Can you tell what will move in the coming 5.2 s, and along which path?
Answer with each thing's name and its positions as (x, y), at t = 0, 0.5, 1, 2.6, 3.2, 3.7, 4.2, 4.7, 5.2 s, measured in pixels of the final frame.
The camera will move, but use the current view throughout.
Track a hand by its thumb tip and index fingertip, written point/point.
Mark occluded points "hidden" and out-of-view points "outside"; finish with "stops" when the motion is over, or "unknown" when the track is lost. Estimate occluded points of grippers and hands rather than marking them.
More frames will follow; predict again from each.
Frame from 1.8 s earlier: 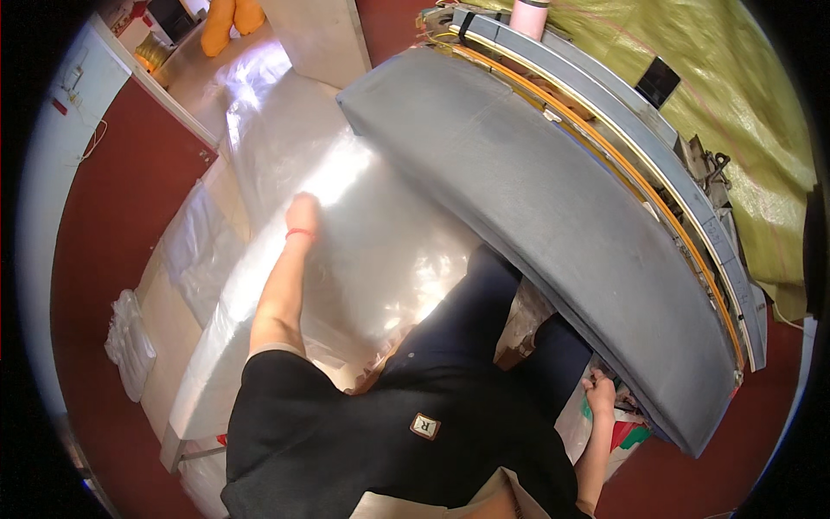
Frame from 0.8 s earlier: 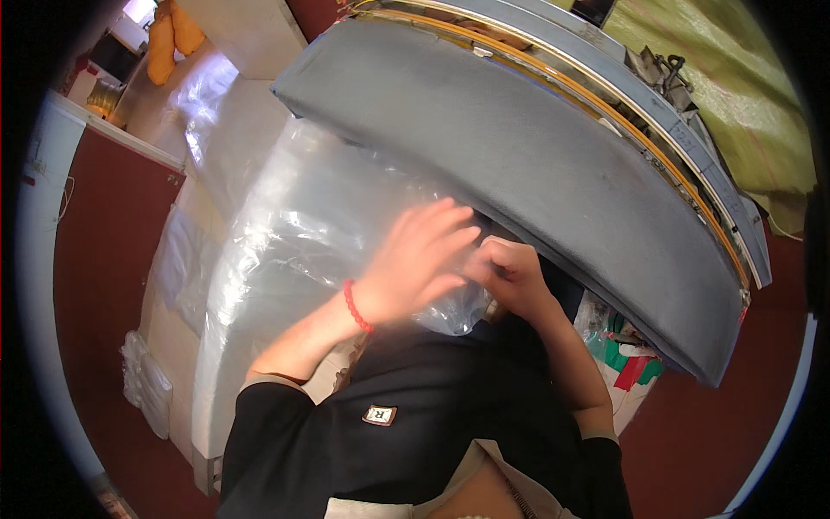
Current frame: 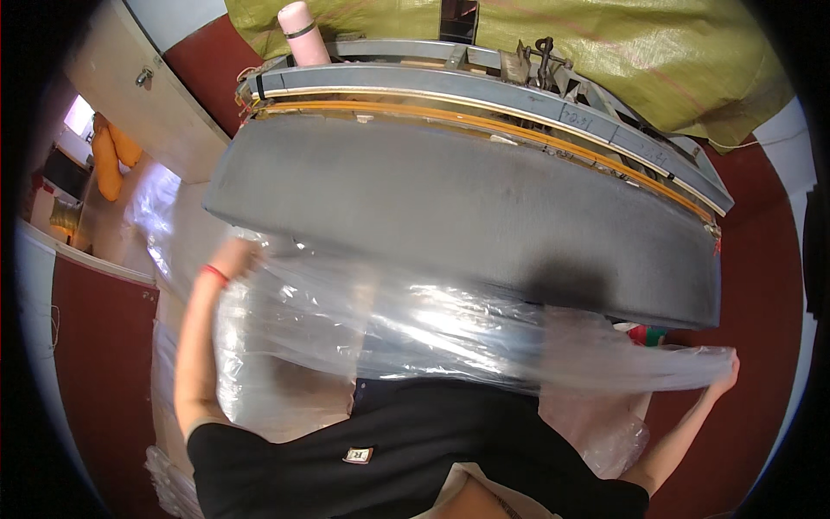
clear plastic sheet: (447, 324) (427, 240) (495, 251) (449, 213) (449, 213) (449, 213) (449, 213) (449, 213) (534, 253)
clear plastic sheet: hidden hidden hidden (275, 359) (226, 340) (290, 296) (565, 314) (591, 310) (577, 294)
left hand: (252, 261)/(261, 260) (262, 165)/(254, 152) (295, 159)/(279, 147) (229, 431)/(226, 435) (167, 318)/(169, 303) (210, 130)/(217, 96) (302, 92)/(303, 97) (564, 291)/(581, 261) (531, 191)/(522, 201)
right hand: (730, 355)/(730, 349) (681, 298)/(680, 301) (712, 294)/(715, 291) (632, 199)/(643, 174) (490, 209)/(483, 191) (406, 354)/(395, 337) (741, 297)/(745, 282) (729, 278)/(728, 269) (695, 277)/(689, 284)

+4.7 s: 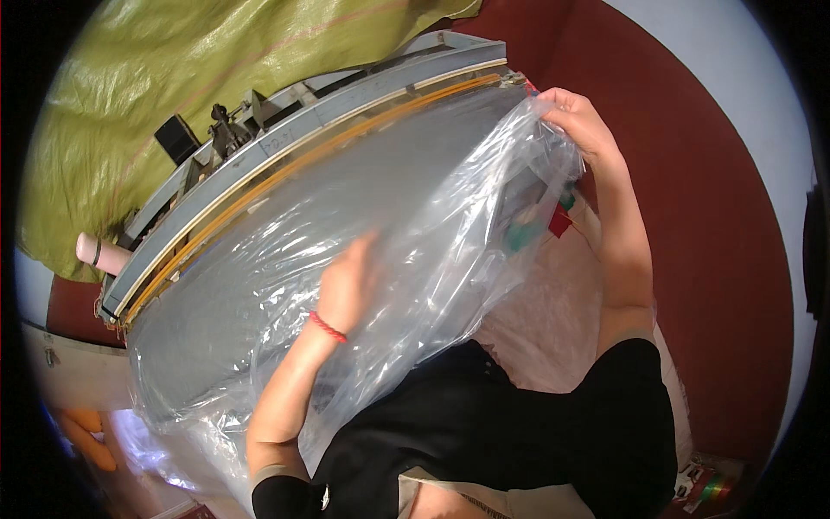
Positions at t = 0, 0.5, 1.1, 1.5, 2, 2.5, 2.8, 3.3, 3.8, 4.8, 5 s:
clear plastic sheet: (259, 285) (356, 260) (372, 260) (384, 252) (386, 245) (364, 269) (283, 332) (296, 330) (274, 324) (319, 277) (337, 274)
clear plastic sheet: (428, 266) (411, 261) (408, 264) (407, 261) (403, 254) (390, 287) (307, 352) (307, 331) (290, 321) (319, 278) (335, 272)
left hand: (382, 278)/(373, 244) (302, 225)/(302, 239) (300, 226)/(301, 238) (298, 230)/(300, 241) (296, 230)/(298, 240) (314, 304)/(321, 292) (242, 437)/(246, 434) (171, 365)/(153, 349) (168, 328)/(165, 328) (128, 324)/(138, 329) (139, 322)/(144, 326)
right hand: (541, 113)/(535, 106) (523, 138)/(525, 148) (515, 211)/(511, 188) (512, 138)/(513, 139) (484, 122)/(496, 120) (481, 118)/(490, 116) (515, 108)/(523, 105) (542, 109)/(550, 110) (573, 120)/(576, 123) (548, 92)/(551, 92) (507, 85)/(510, 88)

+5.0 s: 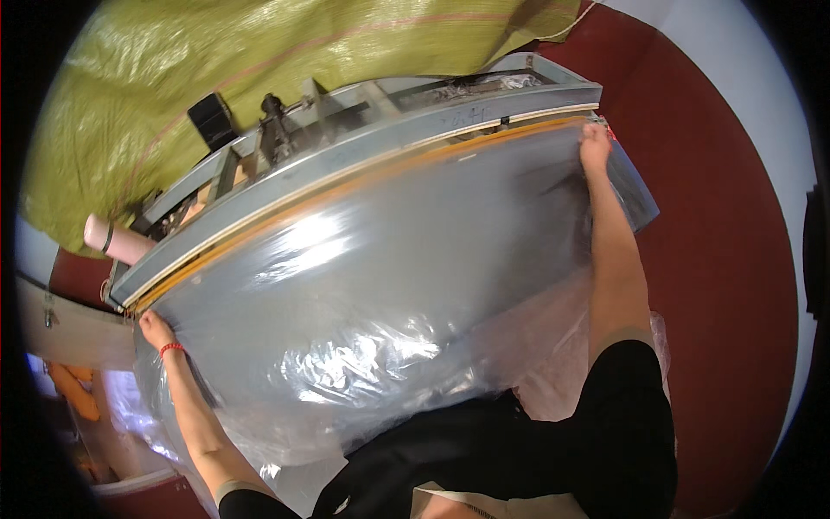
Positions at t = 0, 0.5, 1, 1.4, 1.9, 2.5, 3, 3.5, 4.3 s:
clear plastic sheet: (383, 305) (382, 296) (366, 307) (335, 370) (301, 430) (324, 418) (373, 323) (446, 306) (387, 357)
clear plastic sheet: (383, 305) (382, 296) (366, 307) (335, 370) (301, 430) (324, 418) (373, 323) (446, 306) (391, 369)
left hand: (148, 308)/(153, 313) (144, 302)/(146, 304) (145, 301)/(148, 302) (165, 365)/(164, 362) (197, 436)/(195, 432) (130, 416)/(130, 405) (147, 342)/(138, 336) (469, 264)/(470, 261) (332, 446)/(334, 442)
right hand: (588, 125)/(589, 129) (584, 121)/(587, 122) (589, 113)/(582, 122) (639, 142)/(647, 134) (266, 341)/(269, 332) (681, 183)/(681, 189) (636, 177)/(643, 182) (636, 176)/(643, 182) (637, 172)/(642, 174)

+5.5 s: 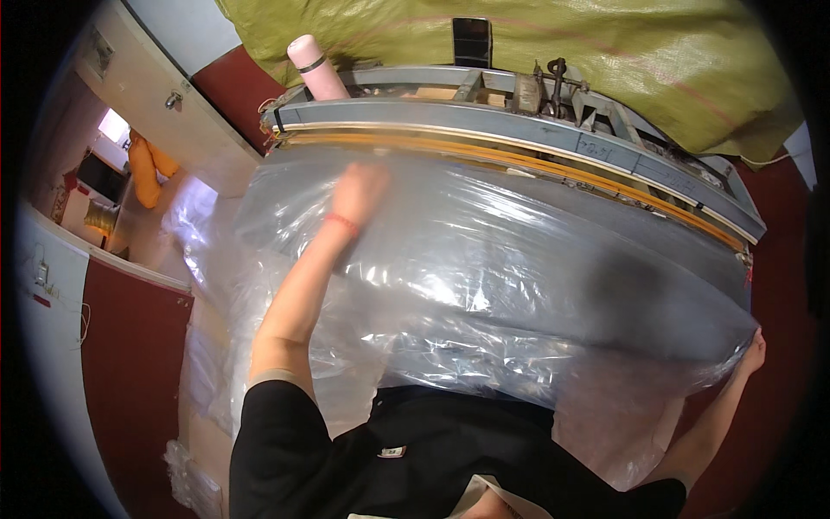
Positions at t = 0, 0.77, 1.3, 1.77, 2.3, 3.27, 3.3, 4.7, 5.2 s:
clear plastic sheet: (467, 279) (522, 275) (533, 269) (525, 267) (473, 301) (458, 352) (458, 341) (583, 339) (491, 305)
clear plastic sheet: (467, 279) (522, 275) (533, 269) (525, 267) (473, 301) (458, 352) (458, 341) (593, 340) (497, 312)
left hand: (387, 180)/(383, 171) (304, 141)/(310, 149) (310, 134)/(313, 146) (305, 139)/(312, 141) (325, 210)/(327, 208) (203, 200)/(208, 194) (194, 187)/(195, 183) (548, 320)/(554, 313) (351, 284)/(363, 248)
right hand: (759, 328)/(756, 331) (767, 278)/(757, 277) (735, 242)/(735, 251) (742, 243)/(737, 246) (743, 252)/(751, 241) (767, 369)/(766, 367) (766, 361)/(764, 361) (749, 324)/(749, 327) (745, 315)/(748, 319)

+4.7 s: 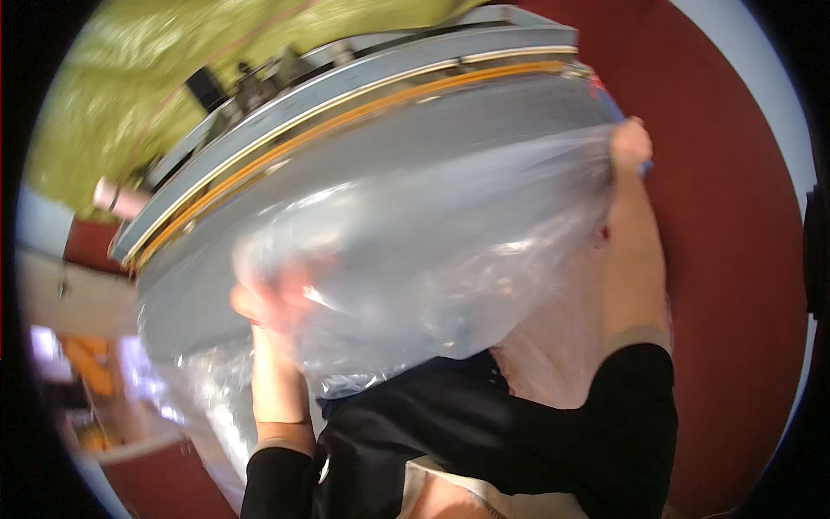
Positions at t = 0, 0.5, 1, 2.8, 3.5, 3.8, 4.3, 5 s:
clear plastic sheet: (409, 266) (373, 280) (326, 294) (335, 244) (334, 245) (341, 256) (284, 323) (274, 301)
clear plastic sheet: (421, 259) (382, 282) (343, 297) (335, 244) (334, 245) (341, 256) (284, 323) (274, 301)
left hand: (276, 287)/(292, 276) (194, 347)/(195, 315) (258, 374)/(256, 373) (160, 251)/(164, 255) (150, 255)/(158, 254) (172, 258)/(178, 265) (203, 258)/(211, 264) (209, 279)/(194, 266)
right hand: (633, 126)/(636, 129) (622, 121)/(630, 123) (627, 120)/(633, 123) (552, 70)/(554, 74) (551, 66)/(555, 67) (593, 85)/(598, 86) (297, 208)/(273, 164) (342, 104)/(340, 104)

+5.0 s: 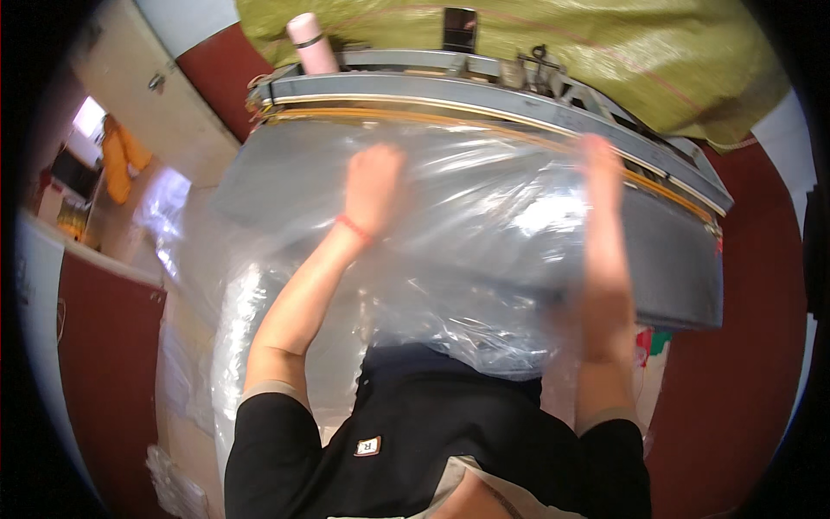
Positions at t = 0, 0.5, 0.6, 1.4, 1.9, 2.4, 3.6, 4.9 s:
clear plastic sheet: (447, 247) (432, 258) (430, 258) (462, 275) (459, 278) (467, 278) (508, 279) (453, 265)
clear plastic sheet: (447, 247) (432, 258) (430, 258) (462, 275) (459, 278) (467, 278) (515, 287) (453, 265)
left hand: (397, 182)/(400, 160) (306, 179)/(306, 176) (306, 168)/(292, 151) outside outside outside (624, 319)/(632, 314) (352, 196)/(353, 169)
right hand: (604, 152)/(596, 147) (722, 284)/(722, 292) (722, 285)/(723, 292) (724, 277)/(723, 287) (721, 278)/(721, 287) (722, 281)/(722, 290) (716, 280)/(714, 284) (721, 284)/(721, 292)

